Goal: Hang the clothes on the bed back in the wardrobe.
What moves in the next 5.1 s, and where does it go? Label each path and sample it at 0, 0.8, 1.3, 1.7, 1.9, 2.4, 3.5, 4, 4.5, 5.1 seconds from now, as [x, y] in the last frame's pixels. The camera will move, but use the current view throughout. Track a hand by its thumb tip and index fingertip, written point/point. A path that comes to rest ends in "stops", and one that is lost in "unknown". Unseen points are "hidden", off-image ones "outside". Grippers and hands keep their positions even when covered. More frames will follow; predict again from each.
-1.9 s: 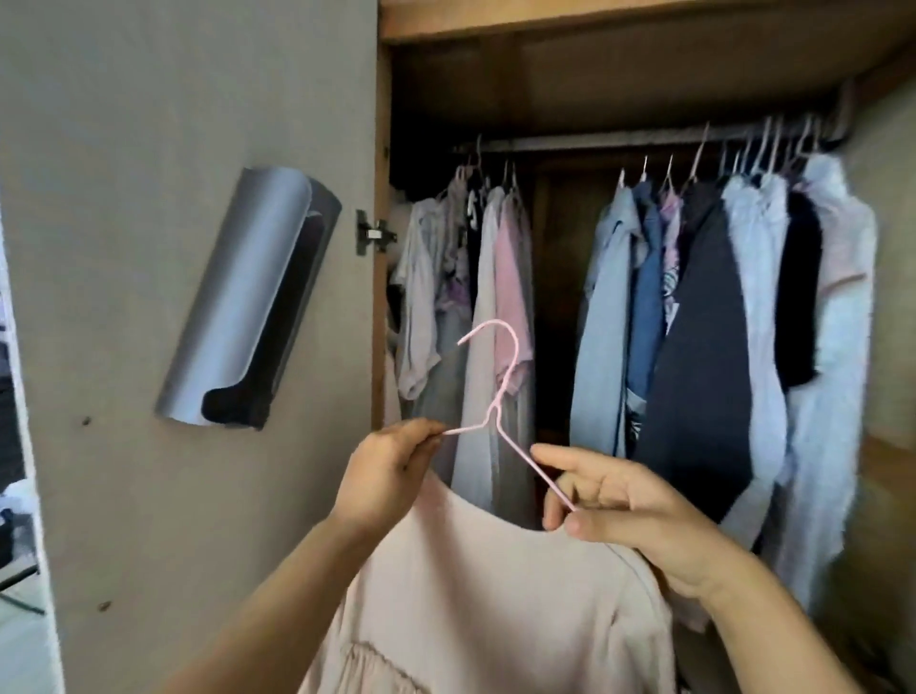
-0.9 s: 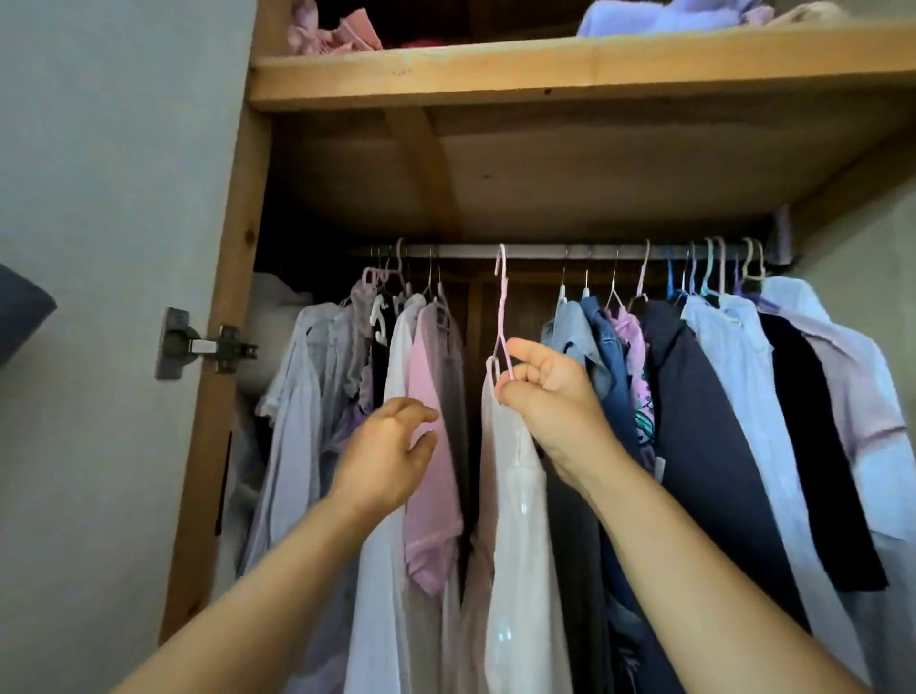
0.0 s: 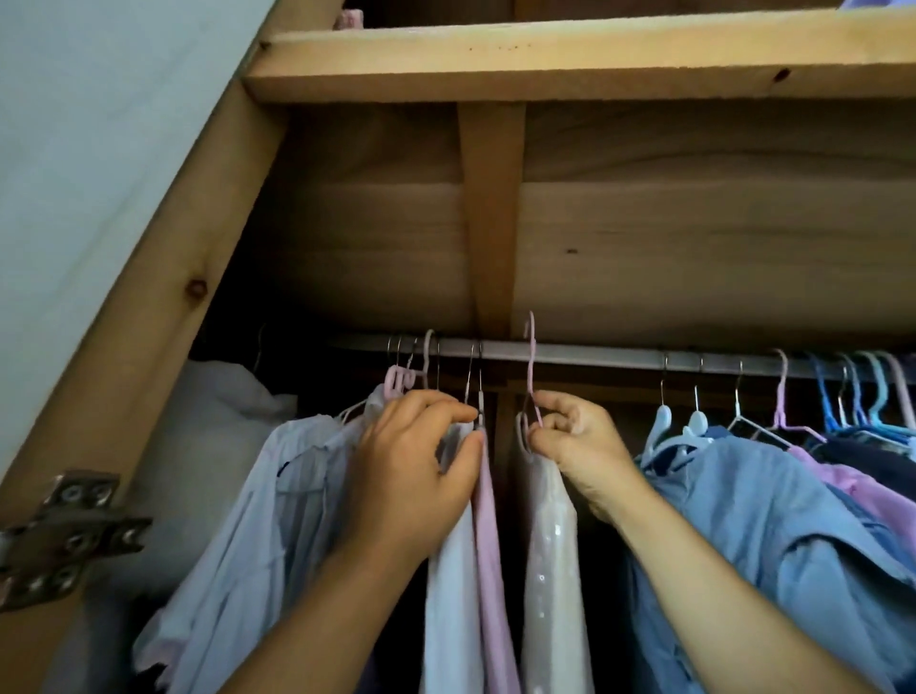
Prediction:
pale pink dress on pink hanger: [552, 580] [504, 564] [561, 659] stops
left hand: [476, 428]/[475, 417] [461, 431]/[462, 417] [461, 537]/[444, 475] unknown
right hand: [529, 442]/[530, 397] [476, 433]/[493, 400] [517, 563]/[553, 481] outside unknown

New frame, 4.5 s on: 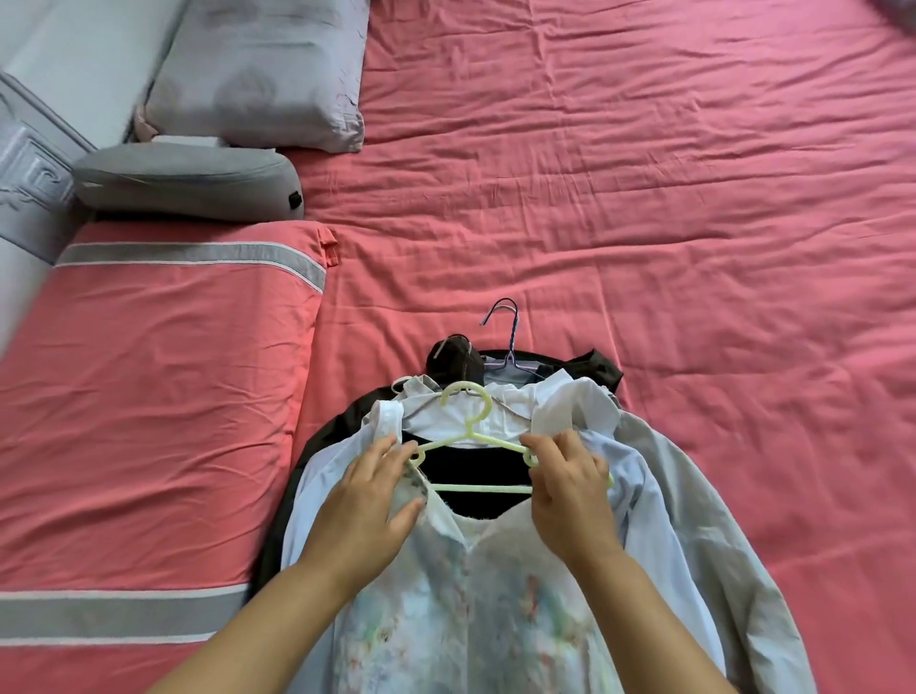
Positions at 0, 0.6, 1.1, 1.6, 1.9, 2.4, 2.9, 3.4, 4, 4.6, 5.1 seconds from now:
pastel floral dress on green hanger: [472, 601] outside hidden hidden hidden hidden hidden hidden hidden hidden hidden
left hand: [424, 489]/[419, 429] outside unknown
right hand: [551, 486]/[523, 443] outside unknown

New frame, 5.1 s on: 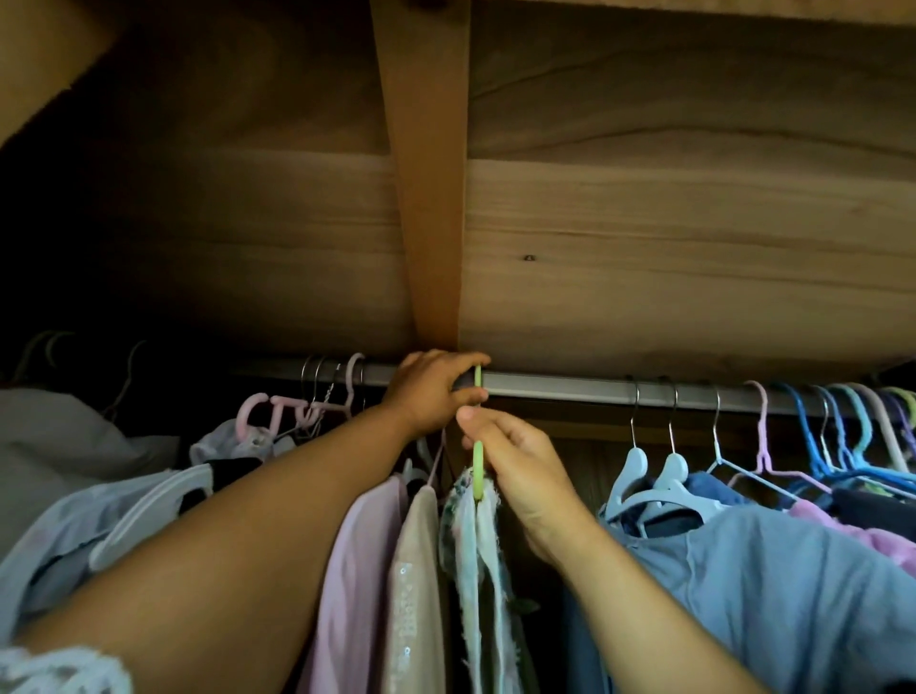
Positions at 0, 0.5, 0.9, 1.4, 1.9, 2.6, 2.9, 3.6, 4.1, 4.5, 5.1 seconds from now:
pastel floral dress on green hanger: [484, 587] [496, 625] outside hidden hidden hidden hidden hidden hidden hidden hidden
left hand: [485, 386]/[489, 350] [481, 396]/[485, 340] [497, 394]/[491, 377] unknown
right hand: [454, 410]/[448, 406] [424, 513]/[485, 411] [491, 636]/[537, 515] unknown

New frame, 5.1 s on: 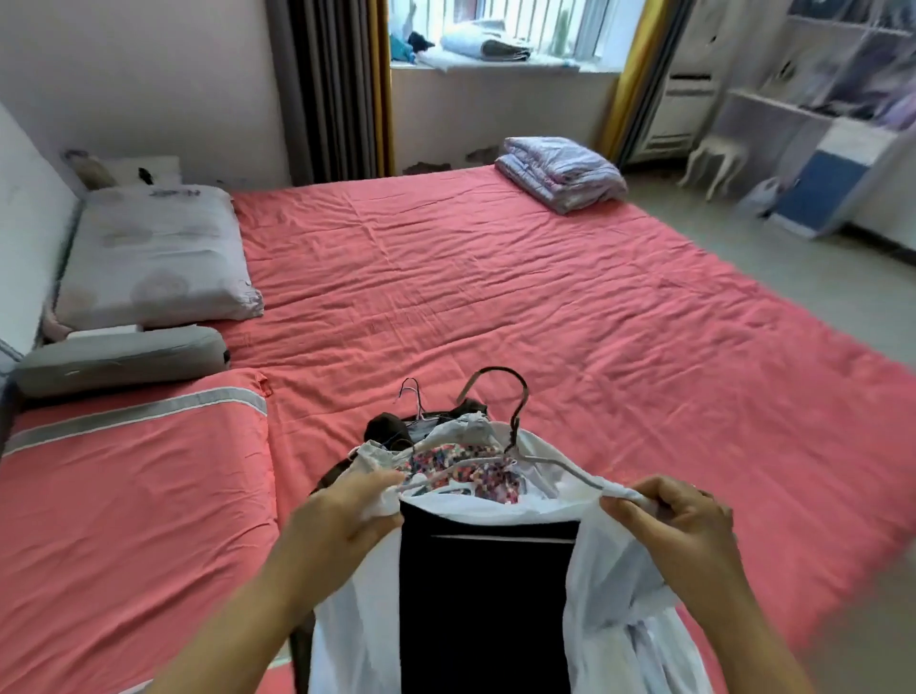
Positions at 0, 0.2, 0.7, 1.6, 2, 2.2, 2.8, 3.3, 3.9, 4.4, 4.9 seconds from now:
white shirt with black top on hanger: [487, 601] [519, 684] outside hidden hidden hidden hidden hidden hidden hidden hidden
left hand: [407, 518]/[405, 470] [448, 546]/[449, 513] unknown
right hand: [610, 501]/[618, 504] [717, 621]/[737, 633] unknown

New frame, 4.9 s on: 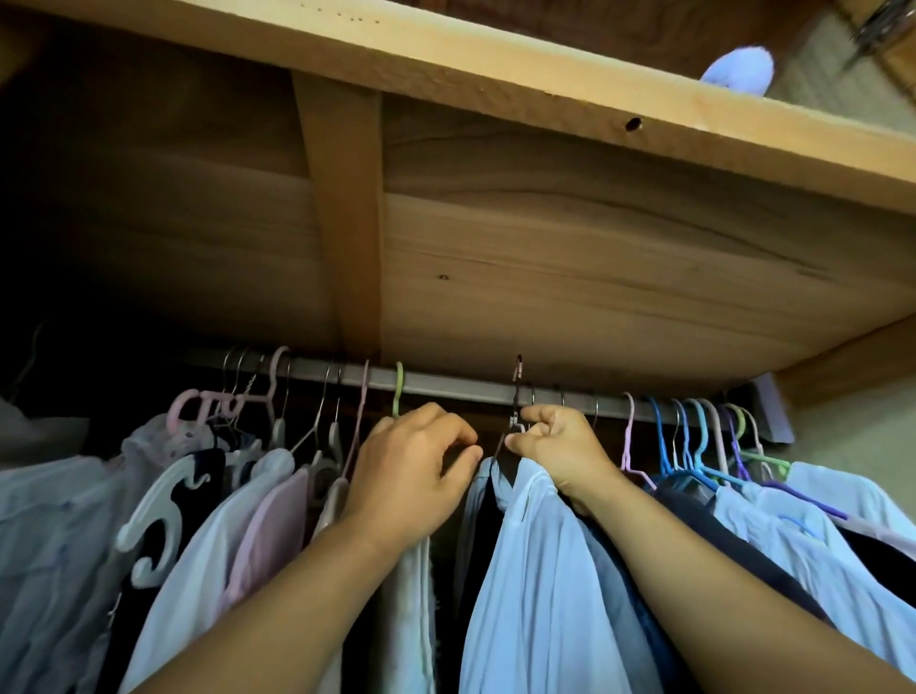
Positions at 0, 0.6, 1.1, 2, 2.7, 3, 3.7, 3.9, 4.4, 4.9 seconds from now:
white shirt with black top on hanger: [532, 587] [548, 629] outside stops
left hand: [479, 446]/[474, 441] [481, 512]/[482, 487] outside unknown
right hand: [507, 436]/[518, 410] [541, 444]/[557, 417] outside/[675, 632] unknown

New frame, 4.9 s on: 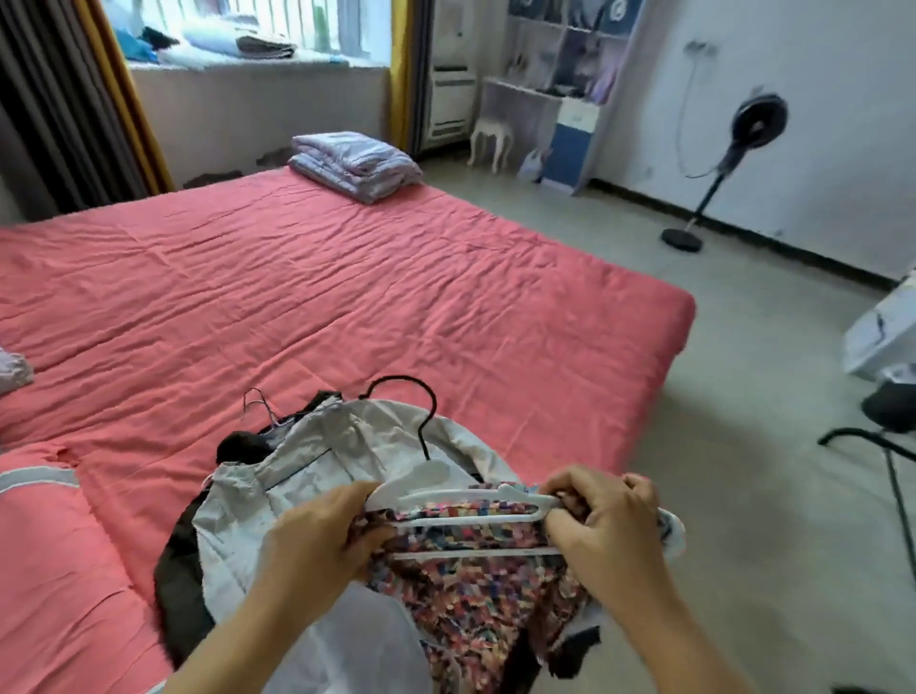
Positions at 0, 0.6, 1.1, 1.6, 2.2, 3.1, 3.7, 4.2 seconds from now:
pale blue jacket with multicolored lining on hanger: [458, 601] outside hidden hidden hidden hidden hidden hidden
left hand: [390, 531]/[382, 491] outside unknown

